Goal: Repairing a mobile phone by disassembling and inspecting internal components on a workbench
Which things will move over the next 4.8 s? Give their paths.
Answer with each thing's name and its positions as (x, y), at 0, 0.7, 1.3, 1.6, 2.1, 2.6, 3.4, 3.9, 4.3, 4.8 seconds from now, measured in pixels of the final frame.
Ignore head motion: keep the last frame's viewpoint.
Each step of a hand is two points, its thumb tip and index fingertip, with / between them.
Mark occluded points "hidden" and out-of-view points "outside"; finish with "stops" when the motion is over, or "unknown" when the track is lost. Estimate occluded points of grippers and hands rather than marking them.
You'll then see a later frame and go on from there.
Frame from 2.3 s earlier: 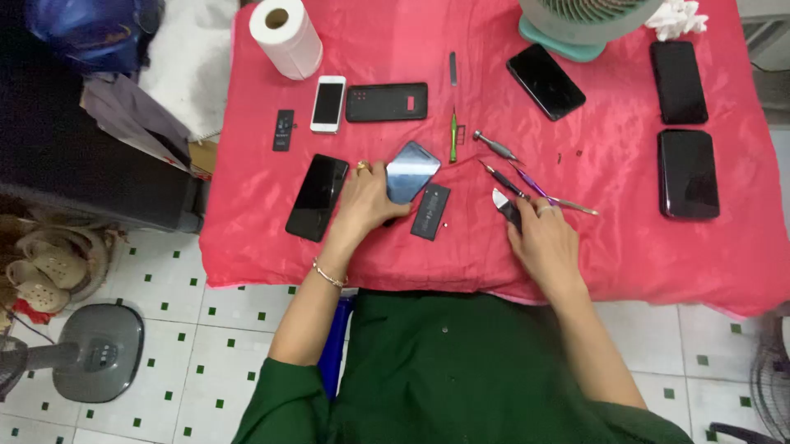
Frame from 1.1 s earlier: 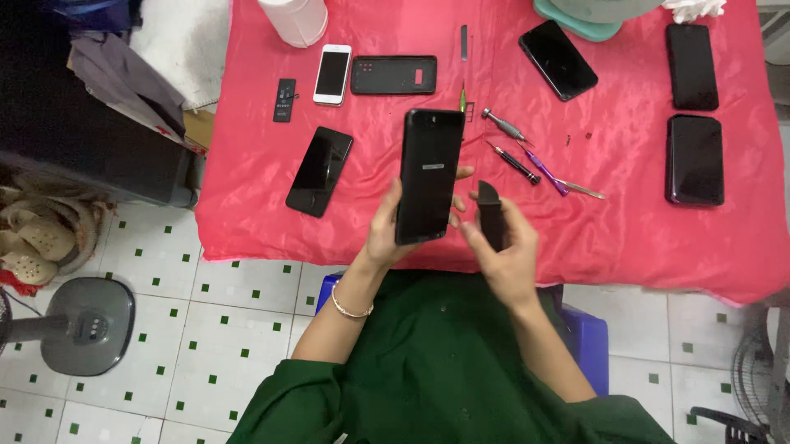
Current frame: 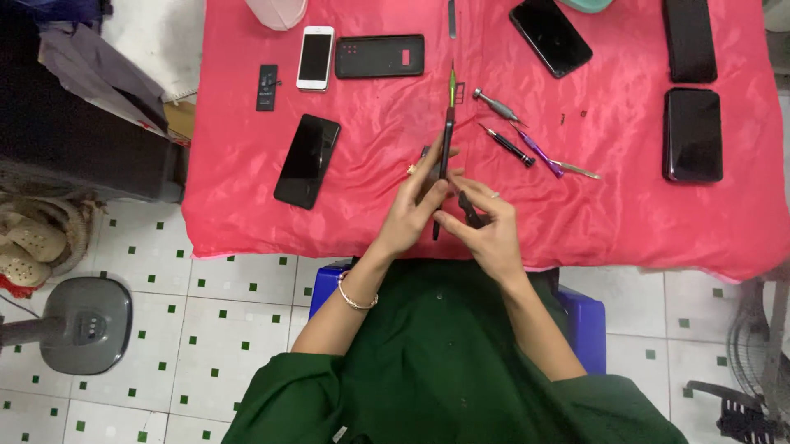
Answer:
dark phone with bluish glossy screen: (443, 170) (378, 115) (369, 138) stops
black phone with square rear camera: (307, 160) (307, 160) (303, 143) (314, 141) (401, 178) (430, 169) (424, 187) (429, 188) (433, 190) (473, 183)
black-handled pry blade: (468, 207) (512, 136) (511, 141) (508, 159) (502, 183) (494, 177) (468, 224) (466, 229) (483, 214) (540, 211)
left hand: (446, 184)/(443, 136) (394, 134)/(372, 106) (322, 157)/(278, 138) (295, 127)/(286, 119) (393, 162)/(434, 158) (413, 148)/(449, 131) (398, 163)/(447, 167) (413, 167)/(423, 132) (423, 174)/(434, 134) (468, 214)/(481, 148)
right hand: (433, 215)/(446, 180) (497, 132)/(489, 134) (500, 148)/(493, 141) (500, 169)/(491, 164) (490, 187)/(477, 184) (497, 186)/(492, 162) (459, 226)/(453, 216) (457, 231)/(454, 217) (479, 211)/(473, 201) (489, 207)/(506, 170)

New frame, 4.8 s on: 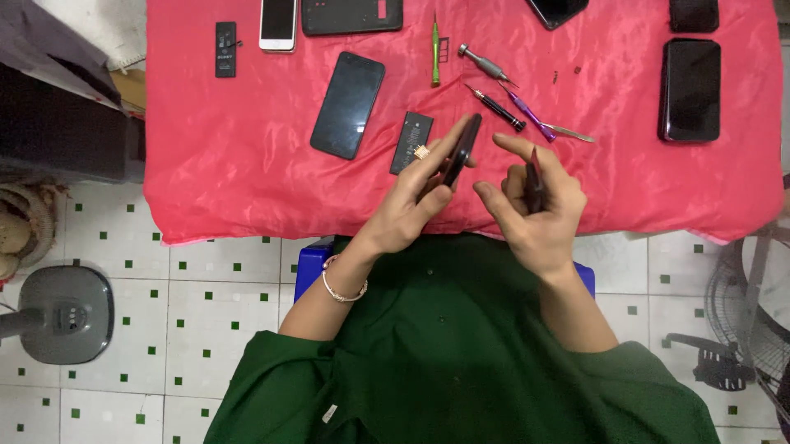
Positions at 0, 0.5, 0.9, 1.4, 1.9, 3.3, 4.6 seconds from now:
black phone with square rear camera: (460, 153) (472, 170) (469, 171) (472, 176) (468, 175) (471, 191) (452, 198)
black-handled pry blade: (535, 183) (531, 194) (530, 190) (540, 192) (538, 188) (523, 172) (536, 130)
left hand: (456, 190)/(469, 113) (464, 209)/(483, 137) (465, 207)/(485, 138) (467, 214)/(476, 137) (467, 214)/(473, 137) (457, 198)/(495, 193) (437, 154)/(481, 189)
right hand: (479, 180)/(497, 138) (484, 182)/(498, 162) (480, 183)/(492, 164) (490, 189)/(506, 177) (479, 200)/(510, 162) (470, 182)/(491, 149) (498, 142)/(495, 136)

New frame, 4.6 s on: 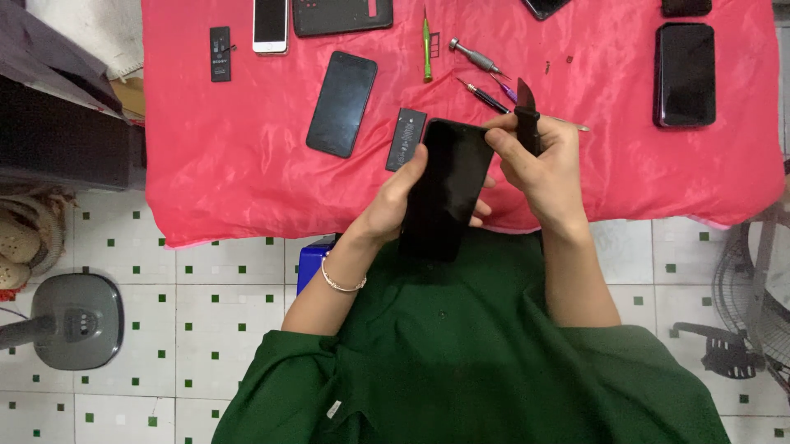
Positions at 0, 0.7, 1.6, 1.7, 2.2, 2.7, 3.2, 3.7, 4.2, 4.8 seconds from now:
black phone with square rear camera: (446, 190) (421, 200) (367, 157) (356, 154) (324, 137) (283, 135) (267, 135) (270, 134) (305, 102) (277, 123)
black-handled pry blade: (527, 118) (490, 137) (429, 170) (430, 171) (459, 152) (523, 94) (541, 110) (536, 126) (509, 153) (464, 153)
left hand: (427, 146)/(474, 179) (445, 135)/(468, 169) (295, 109)/(335, 78) (275, 113)/(312, 75) (273, 111)/(335, 104) (223, 113)/(275, 75) (207, 113)/(257, 73) (209, 111)/(263, 92) (333, 109)/(268, 80) (314, 109)/(287, 87)
right hand: (490, 133)/(486, 127) (454, 154)/(460, 145) (401, 180)/(408, 192) (399, 182)/(412, 196) (433, 156)/(428, 162) (523, 99)/(490, 102) (568, 91)/(508, 111) (561, 107)/(511, 144) (508, 161)/(488, 163) (452, 164)/(453, 144)

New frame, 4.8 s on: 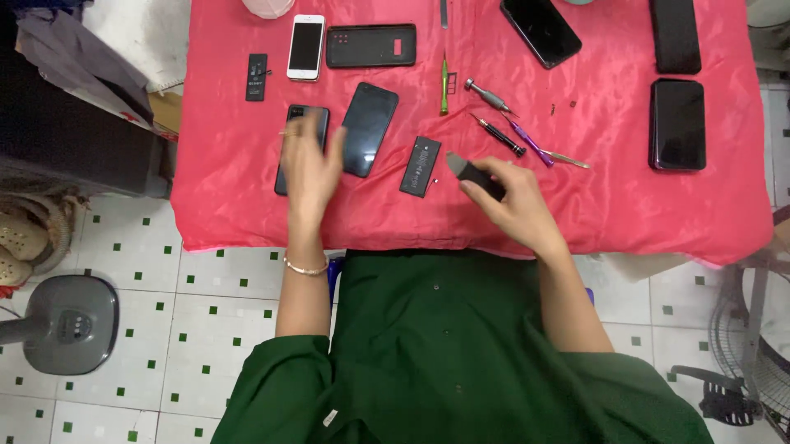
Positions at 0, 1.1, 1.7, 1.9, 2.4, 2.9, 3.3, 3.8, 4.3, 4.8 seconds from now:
black-handled pry blade: (476, 178) (458, 206) (475, 148) (473, 144) (479, 136) (476, 142) (476, 144) (475, 145) (473, 147) (509, 169)
white iPhone screen panel: (305, 47) (305, 47) (305, 47) (305, 47) (300, 32) (289, 26) (279, 22) (286, 28) (282, 12) (370, 50)
iPhone body with circuit board: (305, 48) (305, 48) (305, 48) (305, 48) (305, 48) (305, 48) (309, 47) (314, 50) (318, 35) (422, 65)
left hand: (341, 130)/(318, 110) (432, 192)/(429, 197) (349, 112)/(346, 117) (313, 64)/(277, 47) (319, 57)/(288, 44) (295, 33)/(289, 29) (297, 40)/(282, 37) (304, 55)/(279, 37) (309, 34)/(291, 19) (408, 75)/(379, 53)
right hand: (465, 187)/(466, 169) (449, 206)/(446, 194) (484, 163)/(479, 139) (483, 159)/(481, 135) (481, 150)/(484, 131) (478, 155)/(483, 136) (476, 158)/(481, 138) (475, 161)/(482, 138) (472, 162)/(480, 139) (465, 130)/(469, 90)

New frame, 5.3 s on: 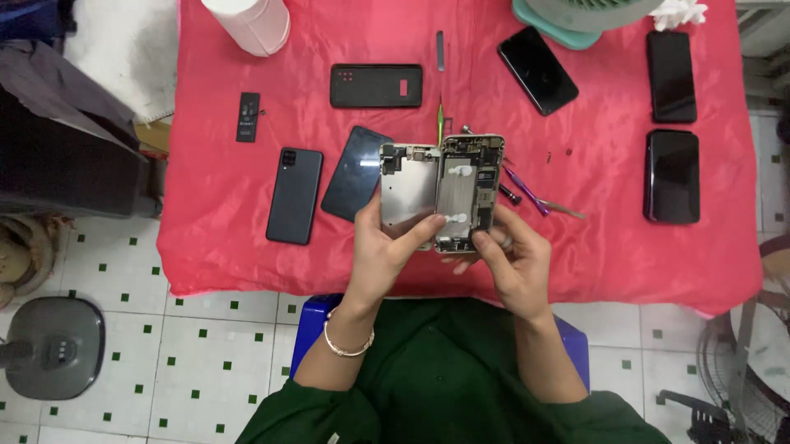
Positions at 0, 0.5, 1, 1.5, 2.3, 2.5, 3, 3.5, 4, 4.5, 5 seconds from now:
white iPhone screen panel: (409, 192) (408, 244) (417, 267) (401, 289) (406, 304) (410, 311) (412, 319) (409, 338) (409, 327) (408, 300) (340, 233)
iPhone body with circuit board: (469, 194) (467, 239) (464, 262) (461, 262) (473, 287) (479, 296) (483, 306) (474, 303) (463, 285) (459, 251) (465, 202)
left hand: (448, 222)/(425, 190) (443, 254)/(432, 226) (443, 280)/(437, 253) (439, 301)/(424, 272) (448, 330)/(442, 305) (451, 339)/(452, 316) (453, 349)/(453, 326) (462, 361)/(459, 337) (431, 321)/(440, 316) (412, 287)/(419, 271) (320, 216)/(350, 212)
right hand: (480, 235)/(480, 198) (474, 287)/(494, 252) (481, 323)/(493, 293) (484, 312)/(480, 278) (486, 347)/(483, 309) (491, 356)/(487, 319) (493, 373)/(492, 330) (483, 361)/(482, 327) (490, 331)/(475, 302) (488, 293)/(472, 265) (481, 235)/(475, 218)

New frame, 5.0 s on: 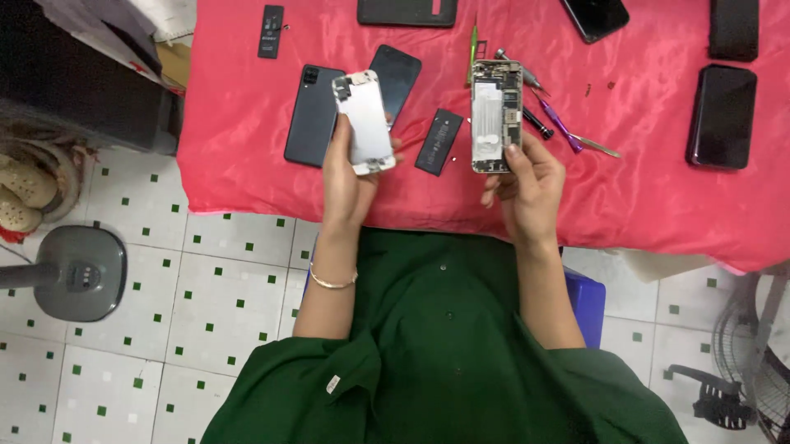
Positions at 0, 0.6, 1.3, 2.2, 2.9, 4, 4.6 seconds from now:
white iPhone screen panel: (364, 122) (310, 119) (328, 115) (301, 118) stops
iPhone body with circuit board: (496, 116) (486, 124) (448, 136) (410, 101) (425, 134) (414, 156) (411, 165)
left hand: (344, 113)/(374, 115) (311, 115)/(300, 107) (324, 112)/(300, 97) (440, 138)/(426, 111) (431, 176)/(434, 158) (447, 192)/(436, 192) (431, 203)/(443, 193)
right hand: (511, 147)/(506, 133) (503, 151)/(496, 135) (467, 169)/(461, 145) (529, 126)/(538, 111) (564, 125)/(570, 120) (567, 119)/(561, 105) (556, 127)/(559, 116)

